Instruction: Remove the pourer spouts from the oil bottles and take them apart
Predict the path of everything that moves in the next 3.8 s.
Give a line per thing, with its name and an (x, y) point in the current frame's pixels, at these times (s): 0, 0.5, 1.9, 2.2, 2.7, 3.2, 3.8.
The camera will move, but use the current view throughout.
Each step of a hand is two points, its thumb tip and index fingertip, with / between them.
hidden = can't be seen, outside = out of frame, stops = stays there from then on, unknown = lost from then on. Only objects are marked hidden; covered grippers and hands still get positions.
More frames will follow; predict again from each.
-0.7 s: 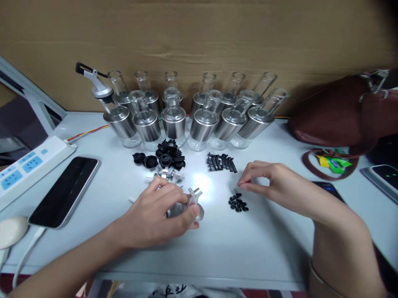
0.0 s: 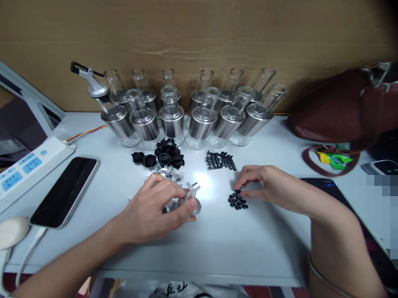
silver pourer spout: (193, 199) (196, 198) (205, 207) (206, 209) (205, 205) (212, 185) (214, 181)
small black spout tip cap: (238, 192) (215, 181) (218, 200) (220, 203) (219, 198) hidden hidden
left hand: (193, 201)/(191, 201) (192, 209)/(197, 204) (199, 229)/(204, 216) (200, 230)/(203, 217) (196, 220)/(203, 208) (152, 158)/(154, 150) (157, 165)/(151, 167)
right hand: (239, 190)/(237, 193) (211, 180)/(202, 179) (217, 199)/(194, 196) (220, 200)/(201, 204) (221, 202)/(202, 198) (223, 176)/(222, 179) (224, 172)/(224, 175)

